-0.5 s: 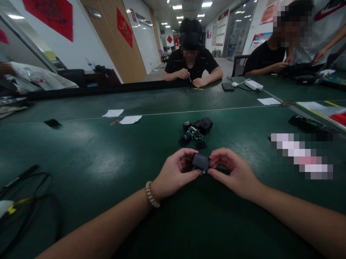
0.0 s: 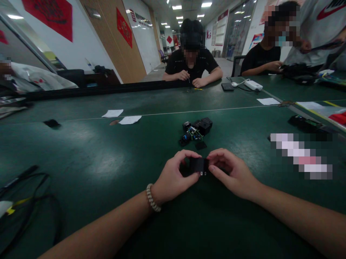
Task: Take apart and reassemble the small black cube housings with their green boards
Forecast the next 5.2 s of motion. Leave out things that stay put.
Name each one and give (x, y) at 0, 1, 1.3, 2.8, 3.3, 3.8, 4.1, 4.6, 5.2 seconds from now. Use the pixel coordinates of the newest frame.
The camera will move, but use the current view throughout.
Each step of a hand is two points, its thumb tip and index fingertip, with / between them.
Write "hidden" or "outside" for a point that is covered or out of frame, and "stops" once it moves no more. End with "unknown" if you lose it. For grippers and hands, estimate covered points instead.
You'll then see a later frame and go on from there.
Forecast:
small black cube housing: (200, 166) (196, 160) (197, 159) (137, 124) (135, 128) (134, 134) stops
left hand: (200, 175)/(199, 159) (198, 162)/(195, 154) (198, 161)/(194, 153) (133, 121)/(133, 114) (138, 132)/(134, 127) (139, 137)/(133, 134) (141, 136)/(132, 131) (182, 136)/(182, 129) (212, 129)/(212, 122)
right hand: (209, 170)/(208, 160) (210, 170)/(205, 158) (209, 172)/(204, 158) (209, 170)/(203, 165) (210, 170)/(204, 170) (211, 172)/(205, 172) stops

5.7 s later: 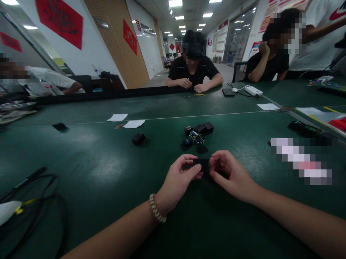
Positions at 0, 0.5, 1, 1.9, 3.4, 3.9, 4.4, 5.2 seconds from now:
small black cube housing: (202, 166) (203, 159) (205, 158) (206, 160) (203, 157) (202, 157) (203, 159) (203, 160)
left hand: (201, 166)/(198, 160) (200, 162)/(199, 151) (203, 163)/(201, 158) (200, 157)/(199, 163) (200, 163)/(197, 150) (200, 160)/(197, 152) (200, 158)/(198, 158) (203, 165)/(199, 153)
right hand: (211, 175)/(210, 160) (211, 169)/(206, 151) (212, 168)/(207, 155) (212, 168)/(207, 161) (211, 168)/(206, 161) (211, 170)/(208, 156) (211, 172)/(206, 150) (211, 173)/(206, 153)

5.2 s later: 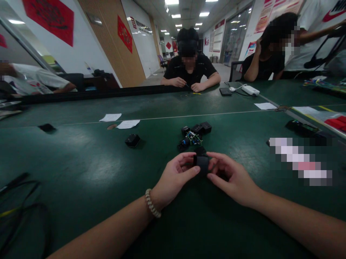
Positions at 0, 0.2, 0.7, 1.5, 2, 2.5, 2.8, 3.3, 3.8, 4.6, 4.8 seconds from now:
small black cube housing: (201, 164) (201, 164) (201, 162) (205, 166) (205, 166) (206, 169) (205, 168) (206, 166) (204, 165) (204, 162) (205, 162)
left hand: (201, 169)/(197, 155) (200, 166)/(198, 155) (198, 163)/(197, 155) (205, 177)/(201, 158) (205, 175)/(200, 159) (206, 178)/(201, 164) (205, 175)/(200, 163) (203, 170)/(201, 160) (202, 169)/(200, 158) (198, 163)/(201, 159) (198, 163)/(200, 157)
right hand: (210, 178)/(205, 156) (210, 177)/(207, 155) (210, 177)/(205, 157) (209, 175)/(203, 159) (208, 179)/(202, 165) (210, 172)/(204, 170) (208, 181)/(203, 169) (210, 177)/(208, 162) (210, 177)/(208, 155) (213, 171)/(212, 155) (213, 172)/(213, 156)

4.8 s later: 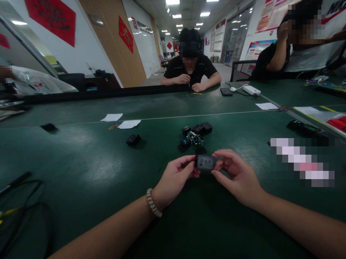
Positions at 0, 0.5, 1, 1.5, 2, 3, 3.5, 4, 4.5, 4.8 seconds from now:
left hand: (199, 164)/(201, 157) (198, 164)/(198, 161) (206, 182)/(203, 154) (201, 166)/(196, 155) (198, 163)/(198, 159) (199, 163)/(197, 161) (199, 167)/(198, 159) stops
right hand: (214, 172)/(214, 156) (212, 175)/(212, 158) (210, 177)/(207, 153) (211, 173)/(211, 160) (213, 169)/(215, 164) (214, 165)/(215, 166) (215, 165)/(214, 165) (216, 165)/(214, 165) (215, 167)/(213, 165) (214, 167)/(215, 164)

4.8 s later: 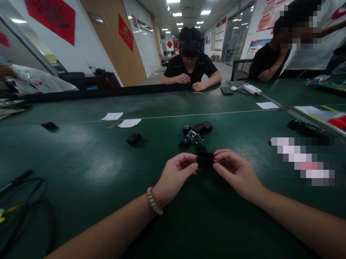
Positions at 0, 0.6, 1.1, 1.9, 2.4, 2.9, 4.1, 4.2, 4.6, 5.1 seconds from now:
left hand: (200, 166)/(199, 160) (205, 174)/(201, 156) (200, 164)/(199, 152) (203, 170)/(200, 153) (203, 175)/(202, 153) (204, 178)/(201, 155) (206, 175)/(202, 156) (207, 175)/(202, 157) (207, 176)/(201, 159) (207, 179)/(196, 162)
right hand: (214, 166)/(215, 163) (214, 168)/(216, 167) (214, 169)/(216, 164) (212, 170)/(209, 154) (213, 176)/(208, 157) (214, 174)/(208, 157) (212, 172)/(215, 151) (212, 171)/(215, 150) (214, 169)/(212, 154) (213, 168)/(211, 160)

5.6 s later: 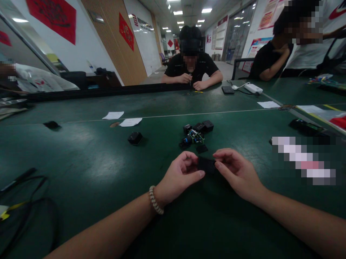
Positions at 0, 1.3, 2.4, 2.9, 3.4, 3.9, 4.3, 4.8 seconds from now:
left hand: (206, 175)/(198, 161) (206, 176)/(200, 158) (206, 178)/(201, 158) (205, 173)/(204, 156) (204, 173)/(201, 152) stops
right hand: (216, 164)/(215, 157) (216, 165)/(216, 162) (217, 164)/(217, 161) (216, 164)/(212, 159) (214, 166)/(210, 157) (213, 166)/(209, 157) (212, 168)/(210, 158) (213, 172)/(211, 152)

